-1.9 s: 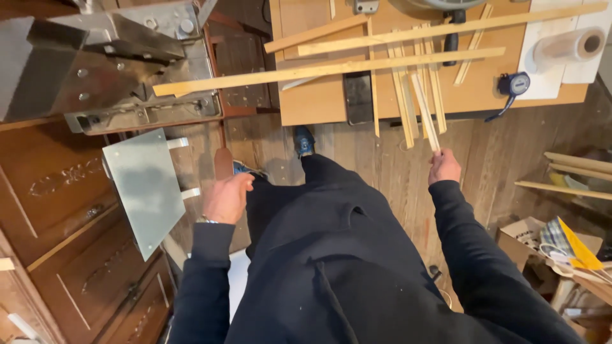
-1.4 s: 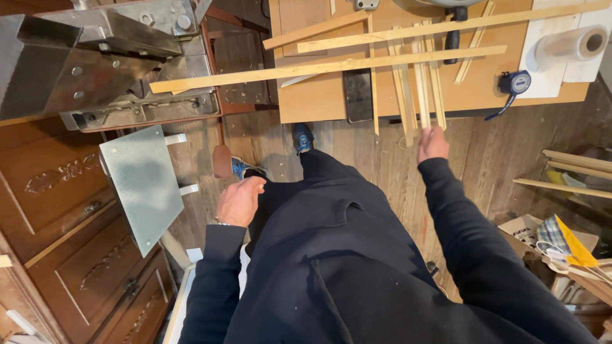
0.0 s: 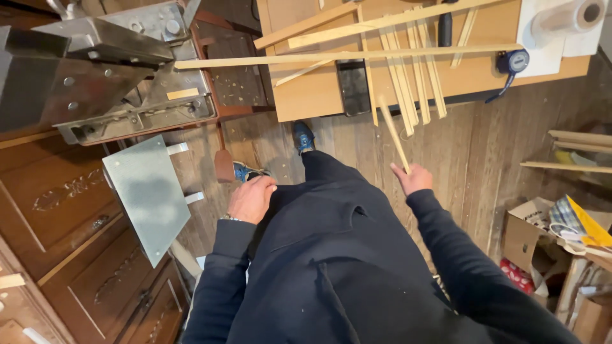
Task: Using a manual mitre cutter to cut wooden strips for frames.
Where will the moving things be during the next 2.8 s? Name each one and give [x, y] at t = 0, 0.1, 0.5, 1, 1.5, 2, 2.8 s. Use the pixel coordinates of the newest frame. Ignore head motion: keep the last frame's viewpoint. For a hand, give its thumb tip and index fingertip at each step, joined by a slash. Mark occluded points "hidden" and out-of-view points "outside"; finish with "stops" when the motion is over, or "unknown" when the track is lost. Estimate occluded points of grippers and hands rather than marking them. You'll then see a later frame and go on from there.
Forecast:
medium-length pale wooden strip: [395, 136] [399, 105] [423, 77] [428, 90] [405, 113] [397, 101] [380, 67]
thin wooden strip: [368, 69] [368, 69] [377, 68] [382, 77] stops
right hand: [391, 166]/[401, 174] [381, 147]/[390, 147] [384, 116]/[389, 113] [404, 125]/[402, 126] [408, 150]/[400, 149] [398, 142]/[404, 132] [390, 104]/[393, 90]

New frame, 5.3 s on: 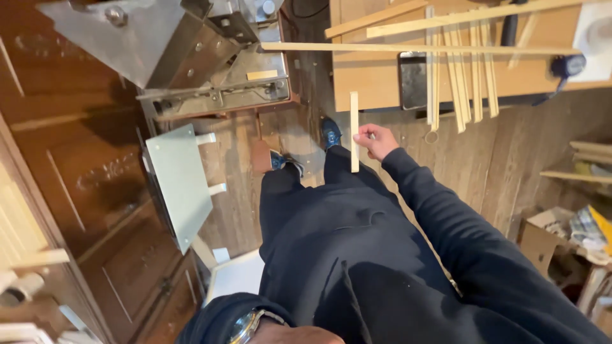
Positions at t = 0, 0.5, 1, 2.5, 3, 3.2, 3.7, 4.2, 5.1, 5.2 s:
short pale wooden strip: [355, 132] [441, 125] [537, 83] [518, 64] stops
mitred wooden strip: [523, 40] [523, 40] [523, 40] [429, 98] [230, 196] [222, 212] [224, 178] [233, 127] [234, 101] [233, 106]
small wooden block: [262, 75] [262, 75] [262, 75] [262, 75] [262, 75] [262, 75] [253, 58] hidden hidden hidden
right hand: [355, 137]/[356, 137] [444, 126]/[442, 125] [537, 84]/[536, 86] [431, 148]/[430, 145] [297, 175]/[294, 170] [291, 143]/[291, 141] [238, 88]/[244, 70] [239, 80]/[244, 69] [231, 108]/[232, 101] [235, 111]/[236, 104]

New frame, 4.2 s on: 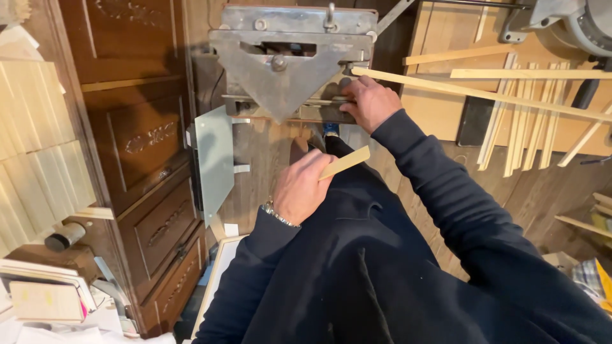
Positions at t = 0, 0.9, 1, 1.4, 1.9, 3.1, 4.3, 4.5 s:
long wooden strip: [488, 95] [488, 95] [488, 95] [485, 101] [492, 126] [445, 173] [383, 92] [383, 89]
mitred wooden strip: [342, 163] [346, 138] [342, 141] [340, 152] [311, 150] [312, 188] [179, 82] [146, 83]
small wooden block: hidden hidden hidden [342, 160] [324, 161] hidden hidden [166, 87]
left hand: [336, 170]/[333, 163] [337, 145]/[334, 124] [337, 148]/[331, 137] [329, 163]/[332, 152] [312, 166]/[309, 162] [289, 209]/[285, 206] [160, 96]/[161, 89] [144, 97]/[152, 90]
right hand: [343, 109]/[350, 99] [340, 142]/[342, 136] [341, 144]/[344, 137] [416, 75]/[413, 70] [404, 112]/[410, 111] [328, 194]/[333, 185] [330, 109]/[333, 107] [318, 108]/[316, 94]

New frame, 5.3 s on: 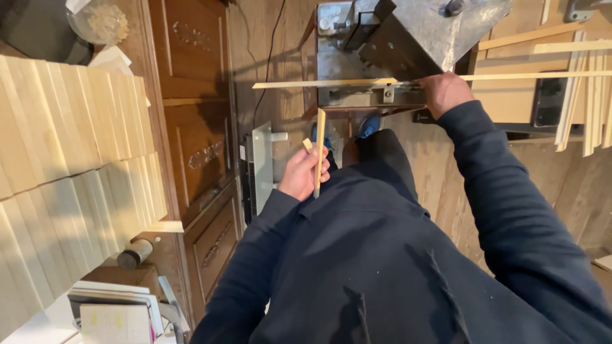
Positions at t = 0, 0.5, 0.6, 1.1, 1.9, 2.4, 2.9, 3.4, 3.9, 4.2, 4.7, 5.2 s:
long wooden strip: [464, 77] [463, 81] [462, 82] [460, 80] [463, 77] [468, 75] [470, 74] [469, 71] [468, 68] [462, 65] [462, 67] [425, 77]
mitred wooden strip: [319, 151] [304, 100] [295, 98] [292, 103] [309, 171] [316, 179] [314, 159] [340, 72] [343, 77] [339, 77] [312, 79] [313, 80]
left hand: [315, 149]/[324, 150] [314, 96]/[319, 97] [304, 89]/[315, 95] [291, 90]/[313, 83] [321, 158]/[327, 148] [324, 159]/[335, 157] [328, 168]/[333, 165] [313, 90]/[306, 88] [304, 83]/[308, 80] [303, 83]/[308, 78] [248, 68]/[254, 57] [262, 89]/[260, 78]
right hand: [425, 96]/[422, 87] [426, 94]/[421, 90] [425, 96]/[421, 92] [428, 91]/[425, 83] [429, 92]/[429, 90] [434, 88]/[426, 82] [435, 87]/[429, 82] [433, 87]/[429, 85] [431, 86]/[431, 83] [404, 101]/[393, 85] [351, 90]/[342, 74] [349, 91]/[336, 76]

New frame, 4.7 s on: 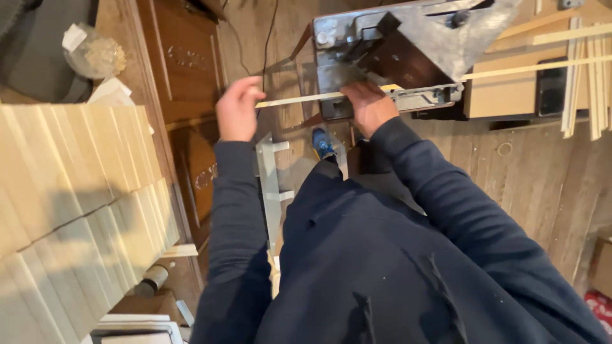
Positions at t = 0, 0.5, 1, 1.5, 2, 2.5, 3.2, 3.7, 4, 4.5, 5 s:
long wooden strip: [464, 77] [427, 88] [425, 90] [422, 93] [423, 91] [423, 92] [422, 92] [427, 86] [429, 81] [472, 70] [475, 67]
mitred wooden strip: [316, 97] [316, 97] [322, 97] [321, 99] [320, 98] [319, 98] [320, 99] [321, 96] [330, 94] [330, 91] [332, 87]
small wooden block: hidden hidden hidden hidden hidden hidden [292, 141] [311, 170] [316, 107] hidden hidden
left hand: [251, 92]/[256, 81] [265, 109]/[262, 98] [274, 108]/[271, 99] [274, 108]/[271, 101] [274, 107]/[271, 99] [273, 106]/[271, 99] [295, 139]/[291, 135] [313, 168]/[314, 167] [319, 110]/[323, 98] [322, 80]/[324, 76] [334, 86]/[331, 83]

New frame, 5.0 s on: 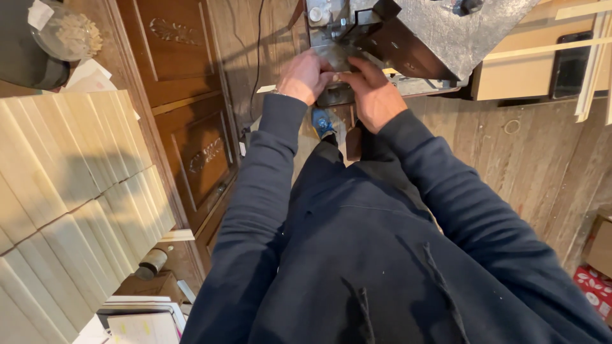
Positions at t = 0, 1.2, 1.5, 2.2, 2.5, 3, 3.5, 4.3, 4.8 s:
long wooden strip: [490, 56] [515, 49] [511, 50] [499, 55] [496, 57] [495, 56] [479, 58] [478, 57] [493, 56]
mitred wooden strip: [330, 77] [353, 75] [352, 76] [352, 78] [359, 78] [363, 75] hidden hidden hidden
left hand: [332, 75]/[329, 71] [338, 76]/[338, 71] [337, 77]/[337, 72] [339, 76]/[339, 72] [351, 77]/[349, 73] [357, 74]/[354, 71] [359, 72]/[360, 67] stops
right hand: [360, 94]/[343, 75] [509, 50]/[488, 57] [502, 50]/[485, 65] [484, 59]/[476, 68] [471, 62]/[467, 68] [482, 56]/[472, 71] [485, 56]/[467, 65] [498, 84]/[504, 76] [428, 66]/[429, 53]

